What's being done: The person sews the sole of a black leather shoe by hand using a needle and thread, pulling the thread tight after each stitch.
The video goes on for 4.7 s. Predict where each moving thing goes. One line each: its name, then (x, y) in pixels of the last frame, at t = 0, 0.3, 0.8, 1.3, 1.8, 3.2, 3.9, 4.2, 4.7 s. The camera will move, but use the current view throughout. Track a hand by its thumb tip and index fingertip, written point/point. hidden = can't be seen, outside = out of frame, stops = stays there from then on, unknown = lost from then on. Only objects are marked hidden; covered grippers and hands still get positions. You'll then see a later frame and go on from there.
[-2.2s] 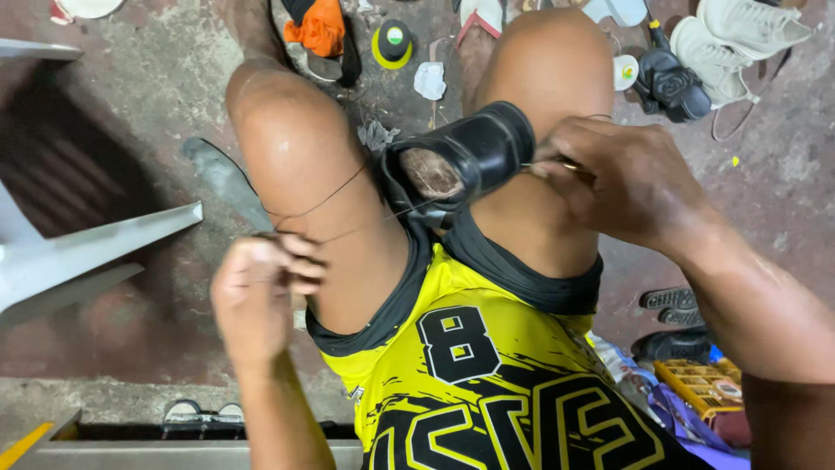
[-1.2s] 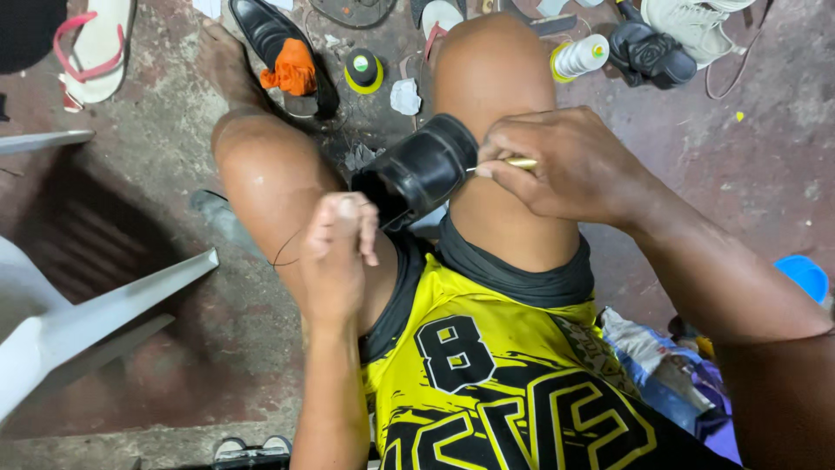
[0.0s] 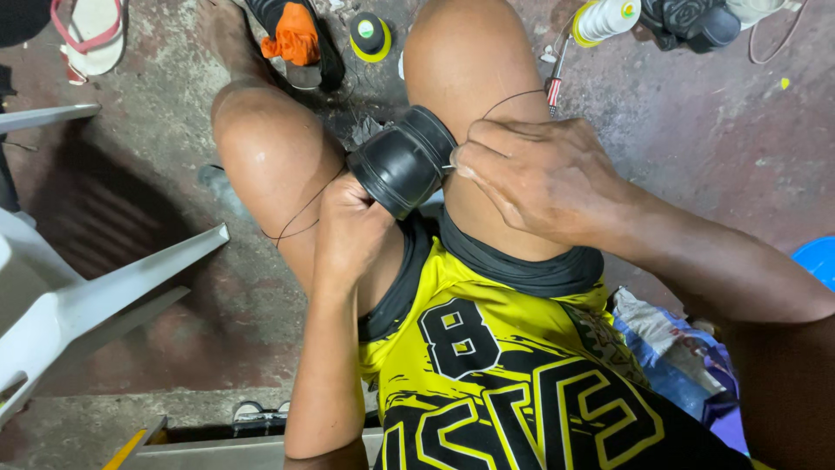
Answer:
black leather shoe: (402, 162) (402, 165) (407, 167) (406, 159) (380, 176) stops
stitching awl with yellowish handle: (451, 166) (454, 168) (457, 172) (464, 155) hidden (531, 178) (447, 221) (480, 175) (443, 214)
black sewing thread: (300, 219) (303, 218) (304, 221) (304, 221) (462, 183) (459, 202) (327, 217) (294, 217) (303, 209)
left hand: (406, 184)/(413, 181) (400, 191)/(409, 188) (410, 193)/(417, 195) (405, 181)/(415, 185) (372, 220)/(356, 206) (355, 212)/(358, 181) (303, 239)/(303, 226) (347, 232)/(349, 222) (346, 230)/(342, 217)
right hand: (477, 184)/(470, 168) (488, 186)/(473, 168) (463, 192)/(486, 163) (478, 167)/(530, 130) (488, 173)/(522, 154) (489, 204)/(505, 192) (436, 220)/(430, 211) (436, 192)/(444, 186) (429, 218)/(447, 205)

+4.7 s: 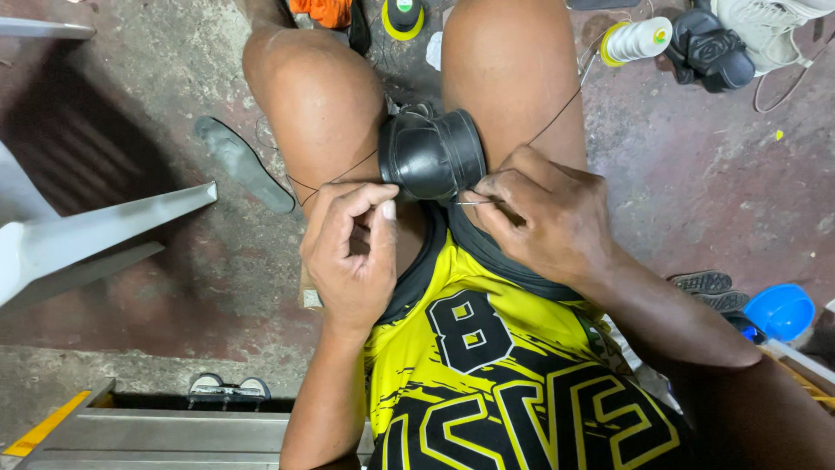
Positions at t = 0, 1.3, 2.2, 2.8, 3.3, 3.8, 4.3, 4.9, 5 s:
stitching awl with yellowish handle: (485, 202) (562, 189) (546, 178) (541, 171) (535, 176) (534, 178) (567, 206) (541, 195) (516, 196)
black sewing thread: (346, 172) (486, 185) (505, 198) (522, 204) (503, 202) (494, 194) (491, 204) (468, 195) (484, 194)
left hand: (387, 202)/(387, 188) (462, 194)/(459, 180) (488, 195)/(479, 178) (490, 214)/(506, 203) (479, 210)/(482, 202) (487, 220)/(518, 209) (477, 201)/(471, 194) (433, 202)/(424, 188) (407, 200)/(400, 175)
right hand: (470, 205)/(492, 195) (512, 188)/(510, 176) (513, 188)/(505, 188) (510, 185)/(506, 195) (504, 194)/(506, 203) (503, 194)/(503, 202) (509, 218)/(506, 179) (493, 192)/(502, 158) (495, 212)/(499, 164)

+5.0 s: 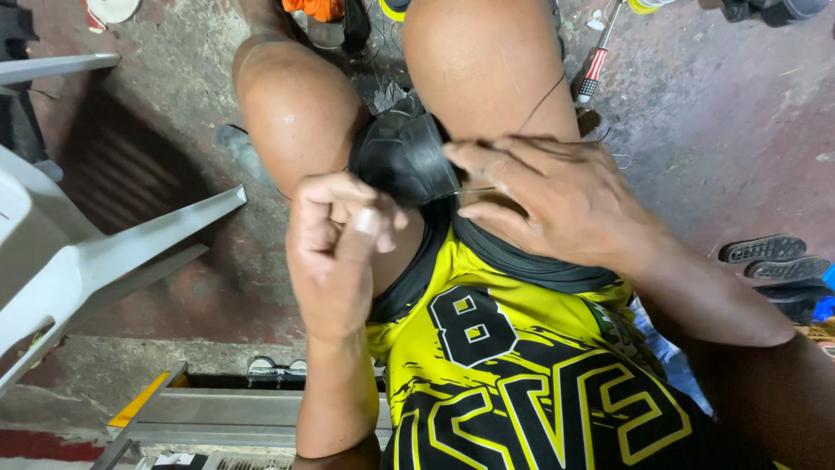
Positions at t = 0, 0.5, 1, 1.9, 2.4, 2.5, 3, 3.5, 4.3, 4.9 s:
black leather shoe: (402, 154) (402, 154) (385, 152) (401, 158) (407, 160) (405, 159) (402, 159) (409, 154) (460, 160) (414, 158)
stitching awl with yellowish handle: (493, 192) (499, 213) (492, 205) (479, 191) (469, 169) (467, 170) (466, 171) (506, 155) (551, 158) (543, 186)
black sewing thread: (457, 195) (459, 229) (506, 145) (279, 222) (276, 212) (279, 215) (293, 222) (288, 219) (539, 130) (539, 130)
left hand: (375, 211)/(365, 186) (482, 243)/(442, 162) (498, 245)/(422, 150) (348, 218)/(342, 189) (365, 214)/(343, 241) (330, 216)/(326, 241) (350, 224)/(306, 254) (228, 236)/(223, 267) (435, 182)/(445, 164) (428, 176)/(428, 161)
right hand: (473, 211)/(471, 159) (466, 230)/(473, 213) outside (449, 243)/(441, 132) (438, 206)/(419, 124) (436, 205)/(418, 125) (430, 204)/(413, 124) (445, 185)/(432, 98) (493, 201)/(480, 108) (502, 233)/(506, 96)

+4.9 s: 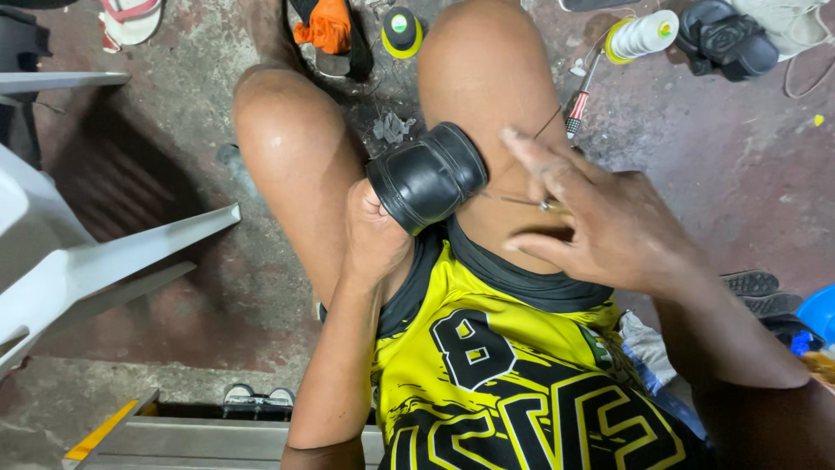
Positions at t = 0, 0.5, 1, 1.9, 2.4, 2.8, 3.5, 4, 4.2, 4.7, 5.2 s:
black leather shoe: (425, 176) (422, 174) (445, 190) (420, 182) (403, 192) (410, 190) (414, 177) (416, 170) (423, 169) (416, 171) (416, 170)
stitching awl with yellowish handle: (545, 205) (536, 198) (547, 203) (527, 178) (611, 128) (472, 203) (474, 201) (470, 187) (467, 184) (467, 186) (457, 186)
black sewing thread: (545, 124) (487, 195) hidden hidden (524, 165) (463, 207) (463, 207) (463, 207) hidden hidden hidden
left hand: (437, 194)/(438, 180) (415, 187)/(411, 163) (440, 212)/(457, 195) (402, 189)/(420, 166) (366, 171)/(397, 160) (379, 174)/(409, 160) (396, 175)/(417, 166) (425, 189)/(426, 173) (435, 190)/(433, 176) (432, 198)/(423, 174) (431, 191)/(423, 166)
right hand: (506, 248)/(514, 123) (500, 203)/(517, 195) (514, 207)/(531, 211) (523, 152)/(516, 158) (621, 144)/(610, 121) (491, 216)/(464, 191) (490, 211)/(466, 193) (514, 234)/(481, 190) (508, 228)/(476, 189) (507, 199)/(480, 184) (491, 194)/(484, 183)

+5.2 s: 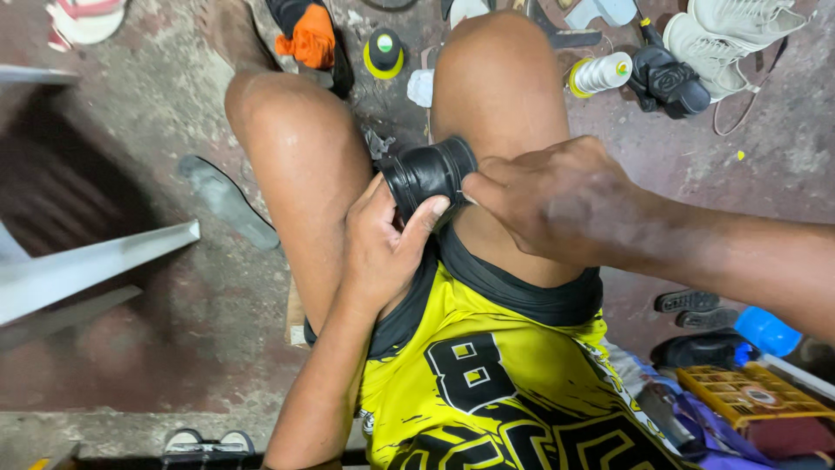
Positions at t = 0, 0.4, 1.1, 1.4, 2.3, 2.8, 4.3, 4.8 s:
black leather shoe: (427, 178) (427, 174) (480, 167) (495, 167) (450, 183) (448, 190) (453, 173) (453, 173)
stitching awl with yellowish handle: (466, 195) (519, 188) (625, 176) (629, 177) (526, 192) hidden hidden hidden
black sewing thread: hidden hidden hidden hidden hidden hidden (535, 203) (529, 222)
left hand: (441, 198)/(434, 174) (450, 196)/(442, 172) (308, 235)/(308, 219) (496, 212)/(487, 185) (446, 213)/(451, 218) (442, 219)/(452, 211) (517, 229)/(506, 218) (497, 225)/(491, 218)
right hand: (498, 204)/(494, 192) (493, 206)/(476, 180) (589, 175)/(600, 163) (594, 177)/(601, 165) (540, 205)/(543, 187) (545, 222)/(535, 204) (543, 210)/(599, 194) (530, 238)/(564, 210)

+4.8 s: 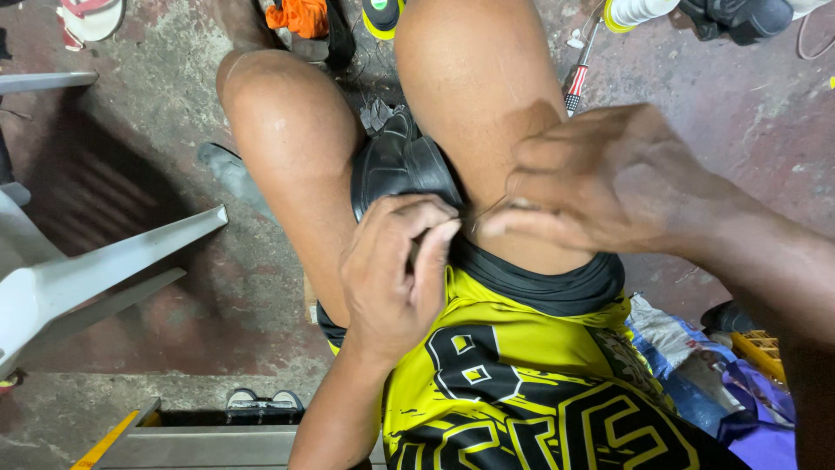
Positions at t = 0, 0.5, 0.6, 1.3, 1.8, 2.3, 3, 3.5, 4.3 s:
black leather shoe: (402, 167) (402, 167) (402, 167) (391, 168) (402, 161) (424, 185) (438, 188) (426, 182) (404, 187)
stitching awl with yellowish handle: hidden (558, 213) (553, 215) hidden hidden (524, 196) (543, 206) (533, 187) (557, 206)
black sewing thread: (480, 217) (484, 231) (482, 234) (505, 144) (468, 246) (548, 121) (346, 235) (271, 247) (494, 174)
left hand: (449, 221)/(438, 216) (420, 239)/(420, 196) (443, 239)/(433, 181) (479, 246)/(410, 156) (427, 238)/(389, 186) (427, 227)/(435, 209) (275, 233)/(271, 288) (349, 243)/(352, 216) (405, 206)/(403, 204)
right hand: (495, 227)/(532, 192) (526, 241)/(526, 229) (517, 243)/(519, 230) (613, 161)/(612, 145) (491, 235)/(471, 188) (480, 252)/(460, 159) (464, 229)/(472, 159) (468, 221)/(473, 146) (500, 264)/(492, 142)

